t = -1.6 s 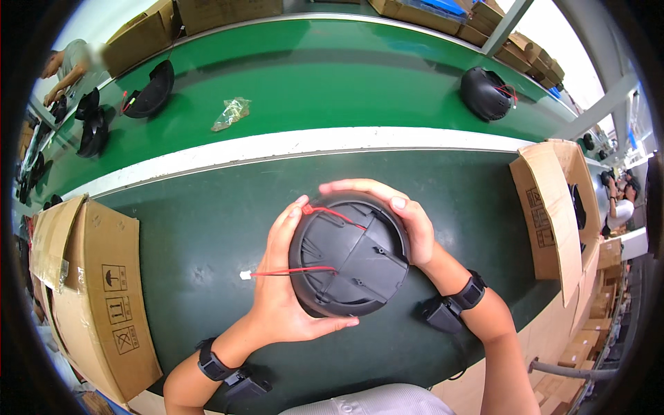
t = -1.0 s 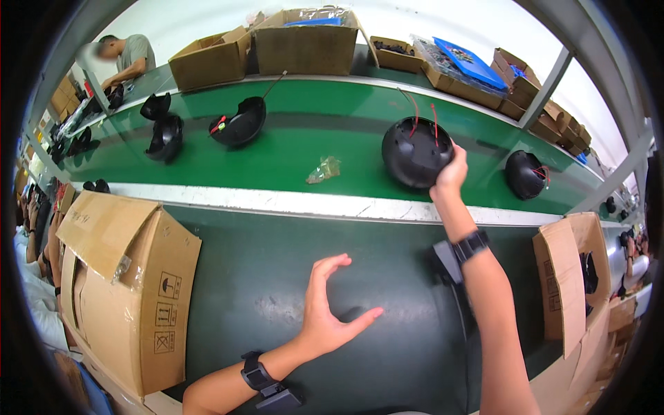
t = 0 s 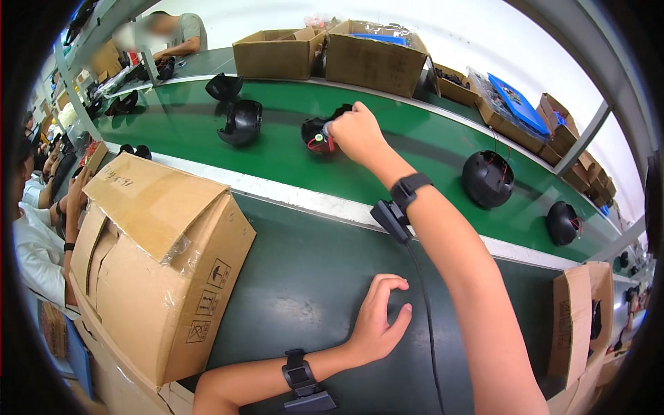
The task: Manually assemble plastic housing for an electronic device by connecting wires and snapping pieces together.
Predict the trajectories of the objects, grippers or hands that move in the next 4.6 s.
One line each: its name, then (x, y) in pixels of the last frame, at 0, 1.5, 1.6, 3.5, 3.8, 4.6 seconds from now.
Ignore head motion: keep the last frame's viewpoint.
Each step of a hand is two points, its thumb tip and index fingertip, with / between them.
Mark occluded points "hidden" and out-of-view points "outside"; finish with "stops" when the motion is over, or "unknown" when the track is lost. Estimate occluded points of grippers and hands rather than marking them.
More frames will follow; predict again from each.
black half shell with red wires: (324, 133) (442, 255) (442, 253) (446, 270) (449, 267) (440, 276)
left hand: (406, 305)/(406, 286) (422, 288)/(427, 273) (423, 288)/(427, 272) (428, 277)/(437, 266) (429, 281)/(444, 271) (425, 281)/(441, 263)
right hand: (340, 133)/(341, 134) (451, 286)/(458, 277) (451, 287)/(458, 277) (465, 264)/(466, 260) (455, 270)/(462, 262) (448, 263)/(447, 239)

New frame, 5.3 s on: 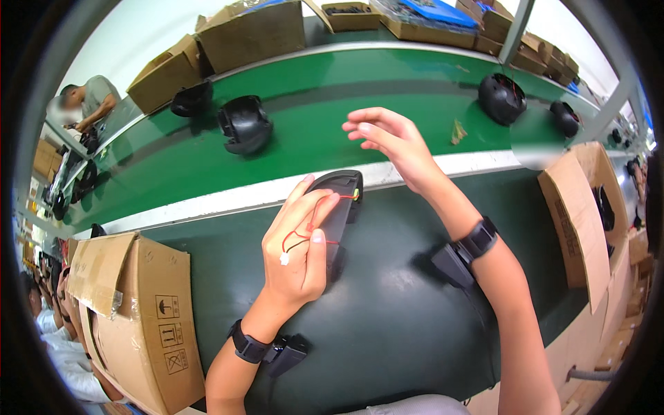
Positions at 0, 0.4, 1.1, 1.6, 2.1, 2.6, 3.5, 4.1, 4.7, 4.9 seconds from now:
black half shell with red wires: (335, 216) (268, 226) (327, 251) (325, 254) (325, 253) (322, 254) (321, 260) (319, 252) (325, 243) (329, 246)
black plastic half shell: (245, 124) (245, 123) (368, 261) (364, 270) (369, 259) (363, 258) (364, 267) (373, 257) (375, 255) (379, 257)
left hand: (314, 230)/(333, 199) (255, 240)/(266, 207) (321, 253)/(338, 221) (311, 253)/(327, 222) (314, 261)/(331, 226) (309, 259)/(329, 224) (312, 270)/(333, 238) (345, 304)/(282, 225) (368, 301)/(294, 209) (368, 308)/(304, 208)
right hand: (355, 135)/(345, 120) (272, 153)/(262, 141) (378, 179)/(380, 179) (355, 326)/(372, 229) (353, 307)/(376, 214) (345, 313)/(373, 218) (373, 224)/(335, 205) (389, 220)/(352, 195) (404, 197)/(362, 183) (399, 188)/(349, 187)

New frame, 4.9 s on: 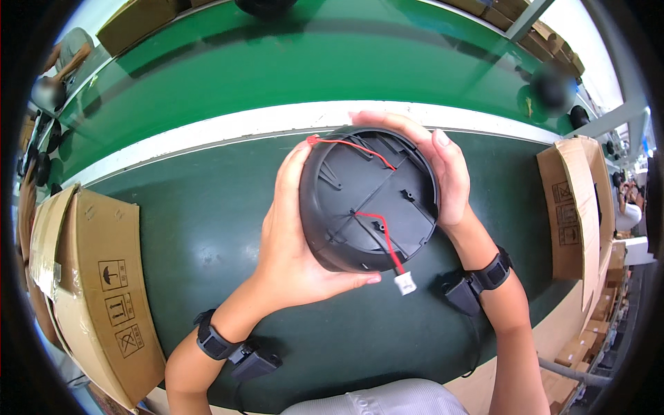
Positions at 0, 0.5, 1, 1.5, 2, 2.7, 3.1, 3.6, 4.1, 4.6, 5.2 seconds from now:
black half shell with red wires: (335, 191) (337, 193) (335, 197) (344, 193) (340, 195) (338, 193) (336, 194) (338, 192) (338, 195) (339, 198) (345, 211)
black plastic half shell: (400, 211) (404, 213) (394, 227) (411, 220) (403, 222) (399, 227) (399, 229) (398, 228) (400, 229) (399, 231) (417, 193)
left hand: (376, 275)/(306, 138) (379, 278)/(306, 146) (380, 278)/(307, 141) (379, 276)/(320, 145) (373, 289)/(310, 146) (367, 300)/(313, 148) (365, 299)/(309, 150) (369, 295)/(309, 145) (368, 292)/(313, 145) (366, 299)/(317, 146) (387, 251)/(334, 160)
right hand: (435, 126)/(365, 119) (430, 154)/(382, 117) (372, 207)/(374, 191) (425, 308)/(407, 95) (430, 302)/(382, 127) (459, 160)/(374, 135) (450, 166)/(373, 133) (395, 169)/(400, 160) (438, 115)/(382, 110) (417, 128)/(359, 136) (591, 158)/(563, 171)

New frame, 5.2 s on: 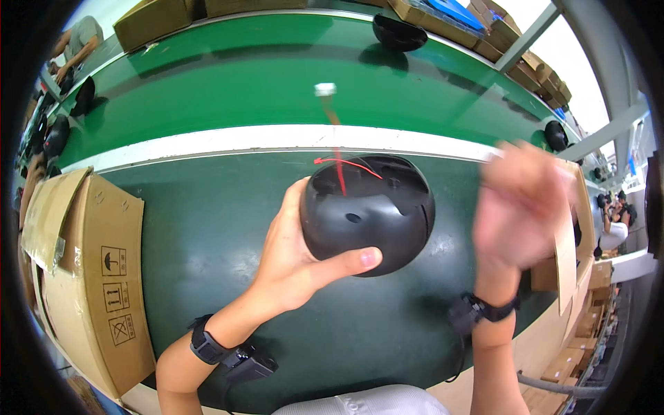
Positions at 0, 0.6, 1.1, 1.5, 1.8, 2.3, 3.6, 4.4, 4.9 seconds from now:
black half shell with red wires: (342, 220) (339, 200) (316, 199) (318, 202) (321, 208) (316, 216) (320, 172) (283, 160) (281, 175)
black plastic half shell: (405, 207) (400, 181) (377, 209) (379, 210) (379, 216) (378, 217) (378, 177) (333, 91) (334, 98)
black plastic half shell: (399, 34) (399, 34) (399, 34) (399, 34) (399, 34) (399, 34) (490, 164) (544, 168) (544, 168)
left hand: (378, 253)/(335, 175) (362, 214)/(329, 164) (354, 257)/(290, 178) (269, 157)/(300, 133) (312, 161)/(350, 146) (262, 133)/(326, 131) (310, 117)/(342, 115) (281, 110)/(312, 94) (287, 101)/(326, 91)
right hand: (555, 177)/(531, 189) (494, 135)/(492, 156) (384, 248)/(409, 171) (443, 184)/(418, 147) (400, 165)/(357, 143) (447, 112)/(424, 104) (485, 198)/(494, 196) (322, 216)/(432, 44) (330, 203)/(432, 57)

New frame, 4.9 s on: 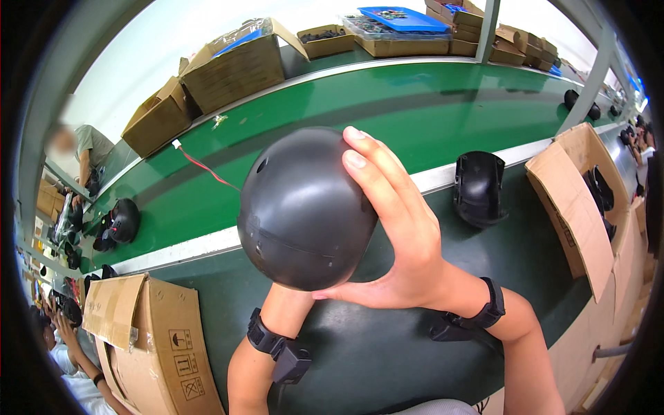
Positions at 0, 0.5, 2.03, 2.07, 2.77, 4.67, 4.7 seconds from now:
black half shell with red wires: (293, 259) (292, 223) (343, 345) (349, 348) (307, 131) (382, 111) (382, 111)
black plastic half shell: (311, 190) (324, 188) (467, 289) (479, 295) (332, 104) (388, 93) (388, 93)
black plastic half shell: (479, 189) (479, 189) (479, 189) (479, 189) (479, 189) (442, 220) (441, 220)
left hand: (286, 192)/(316, 171) (252, 188)/(282, 166) (351, 367)/outside (354, 377)/outside (177, 397)/(76, 316) (349, 230)/(356, 228) (349, 230)/(355, 230)
right hand: (325, 279)/(346, 153) (324, 270)/(348, 141) (503, 287)/(480, 209) (515, 294)/(507, 220) (317, 166)/(372, 93) (453, 245)/(447, 209) (454, 241)/(450, 207)

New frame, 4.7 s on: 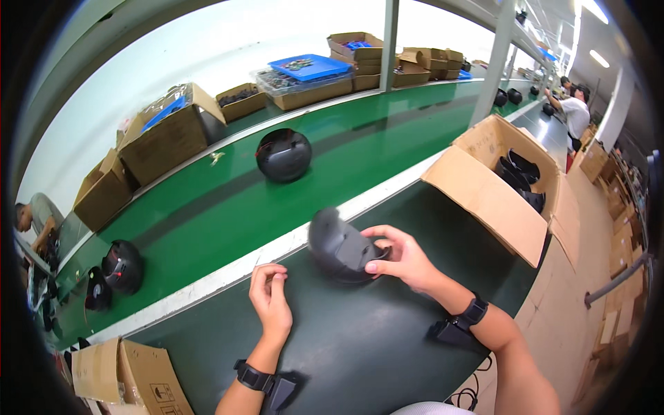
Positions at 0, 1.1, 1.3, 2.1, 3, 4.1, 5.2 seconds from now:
black plastic half shell: (343, 247) (361, 252) stops
black half shell with red wires: (98, 290) (98, 290) (103, 293) (113, 304) (269, 303) (262, 311) (278, 319)
left hand: (278, 273)/(283, 272) (288, 261)/(289, 261) (317, 252)/(312, 245) (302, 268)/(296, 253) (277, 313)/(250, 269) (283, 318)/(254, 272) (280, 312)/(262, 266)
right hand: (367, 261)/(360, 233) (121, 307)/(107, 296) (117, 299)/(105, 290) (128, 323)/(125, 304) (300, 345)/(322, 325) (305, 320)/(304, 315) (275, 325)/(267, 310)

